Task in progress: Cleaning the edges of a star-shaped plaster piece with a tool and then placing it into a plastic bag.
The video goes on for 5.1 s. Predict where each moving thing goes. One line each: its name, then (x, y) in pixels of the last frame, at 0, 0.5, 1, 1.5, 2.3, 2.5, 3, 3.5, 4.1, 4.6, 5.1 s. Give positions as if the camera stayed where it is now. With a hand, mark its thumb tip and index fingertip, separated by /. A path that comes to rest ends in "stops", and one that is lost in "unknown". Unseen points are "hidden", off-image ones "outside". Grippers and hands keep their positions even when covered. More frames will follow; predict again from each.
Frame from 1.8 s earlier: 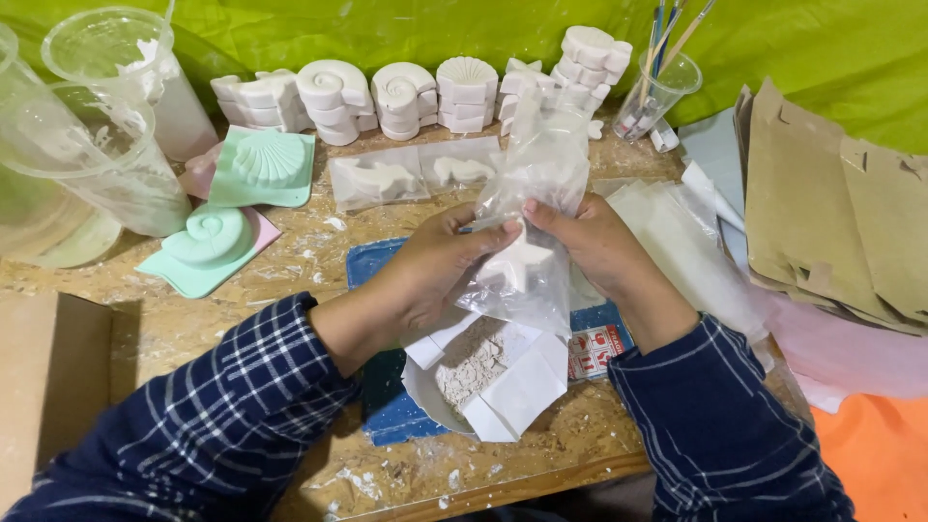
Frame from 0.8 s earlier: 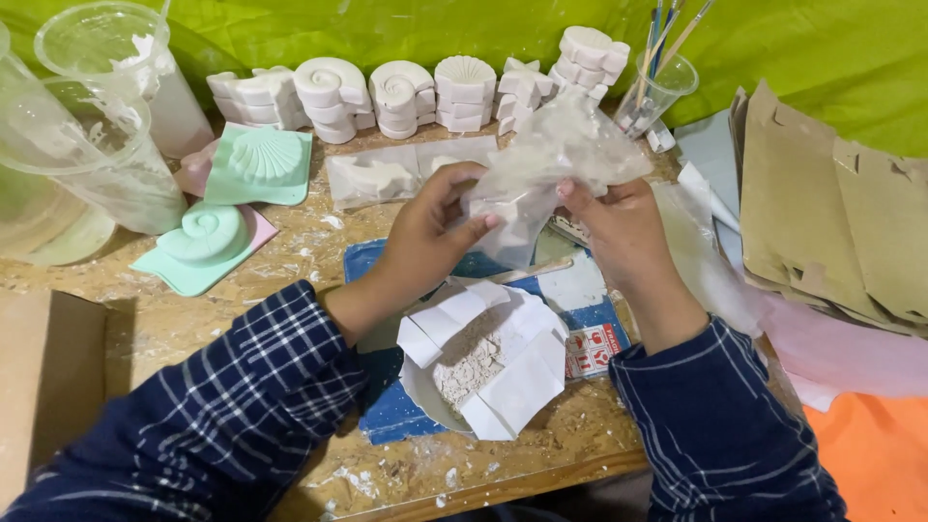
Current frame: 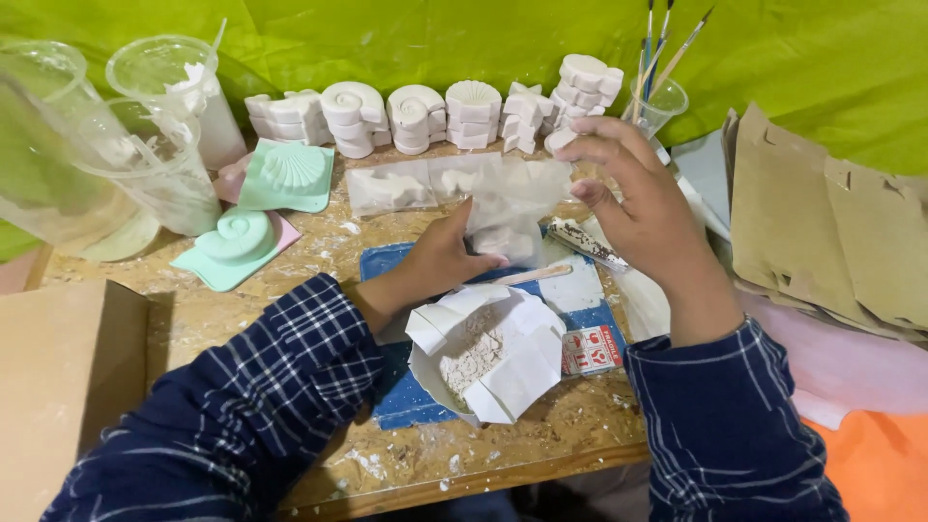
translucent plastic bag: (516, 207) (526, 200) (511, 193) (521, 190) (527, 187) (527, 187) (508, 171) (463, 177) (475, 197) (483, 196) (503, 184)
white plaster star: (502, 244) (506, 243) (503, 245) (506, 245) (498, 248) (500, 251) (505, 227) (508, 228) (495, 238) (481, 248) (502, 248)
left hand: (505, 264)/(492, 198) (501, 263)/(498, 188) (503, 264)/(502, 196) (497, 237)/(507, 216) (488, 218)/(498, 205) (476, 220)/(485, 206) (512, 236)/(500, 200) (460, 159)/(442, 141) (485, 173)/(472, 158) (471, 157)/(447, 105) (502, 224)/(487, 203)
right hand: (573, 179)/(560, 152) (612, 182)/(602, 144) (512, 135)/(483, 99) (604, 153)/(596, 154) (572, 197)/(562, 170) (557, 213)/(554, 197) (536, 213)/(564, 162) (556, 205)/(553, 213) (503, 238)/(506, 216) (498, 244)/(509, 230) (545, 208)/(539, 218)

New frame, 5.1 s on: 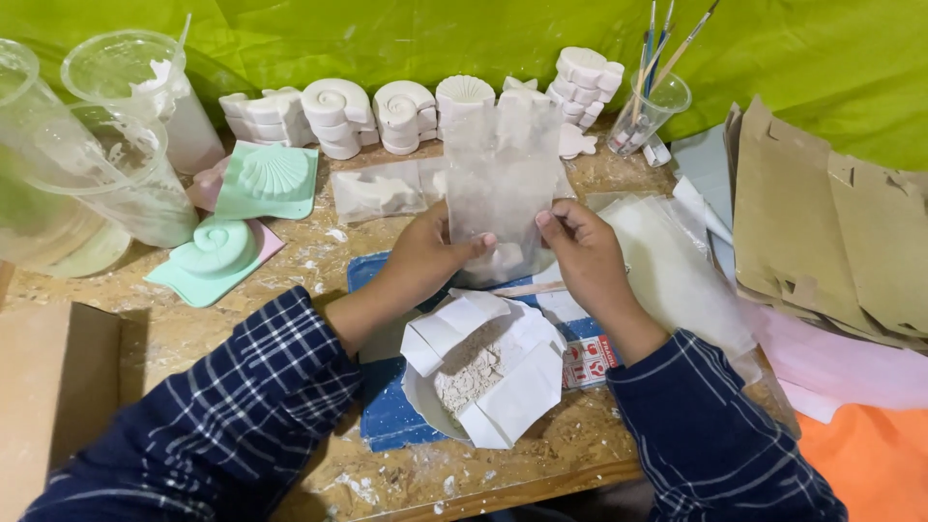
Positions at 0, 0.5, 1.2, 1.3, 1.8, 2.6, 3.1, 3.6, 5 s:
translucent plastic bag: (500, 191) (509, 178) (516, 183) (516, 180) (521, 221) (517, 181) (514, 192) (512, 208) (510, 246)
white plaster star: (499, 260) (495, 238) (493, 239) (493, 237) (501, 246) (503, 241) (503, 242) (504, 245) (508, 261)
left hand: (500, 237)/(483, 212) (500, 256)/(475, 207) (490, 257)/(472, 211) (488, 253)/(473, 212) (477, 228)/(483, 216) (472, 209)/(460, 189) (467, 205)/(469, 192) (468, 212)/(479, 190) (496, 248)/(491, 181)
right hand: (545, 216)/(538, 227) (540, 228)/(542, 229) (527, 225)/(533, 214) (536, 215)/(540, 224) (549, 224)/(550, 211) (559, 206)/(577, 181) (561, 206)/(552, 198) (545, 225)/(557, 189) (544, 219)/(544, 220)

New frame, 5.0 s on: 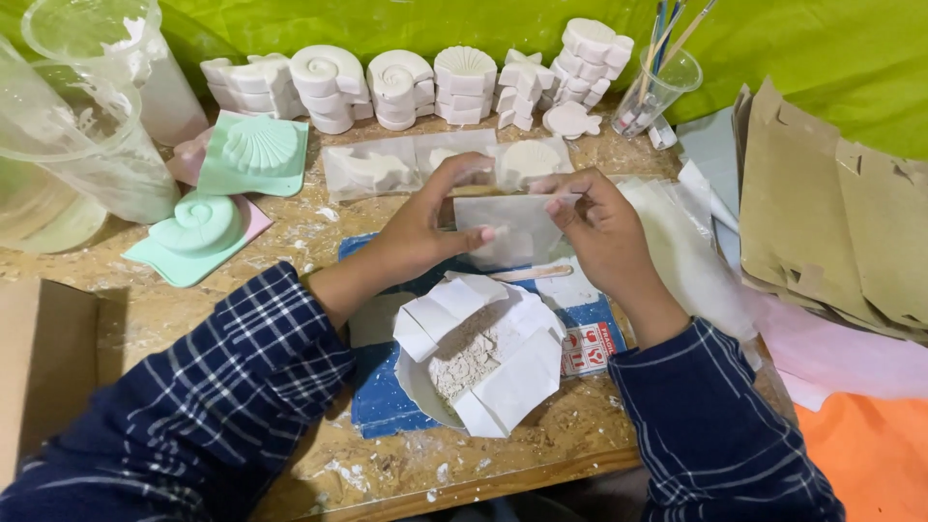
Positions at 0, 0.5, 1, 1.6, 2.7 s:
left hand: (496, 230)/(492, 158) (489, 219)/(494, 210) (470, 205)/(480, 199) (457, 194)/(465, 190) (500, 247)/(503, 186)
right hand: (547, 199)/(547, 202) (537, 217)/(535, 190) (553, 204)/(548, 185) (563, 200)/(550, 207) (516, 256)/(520, 188)

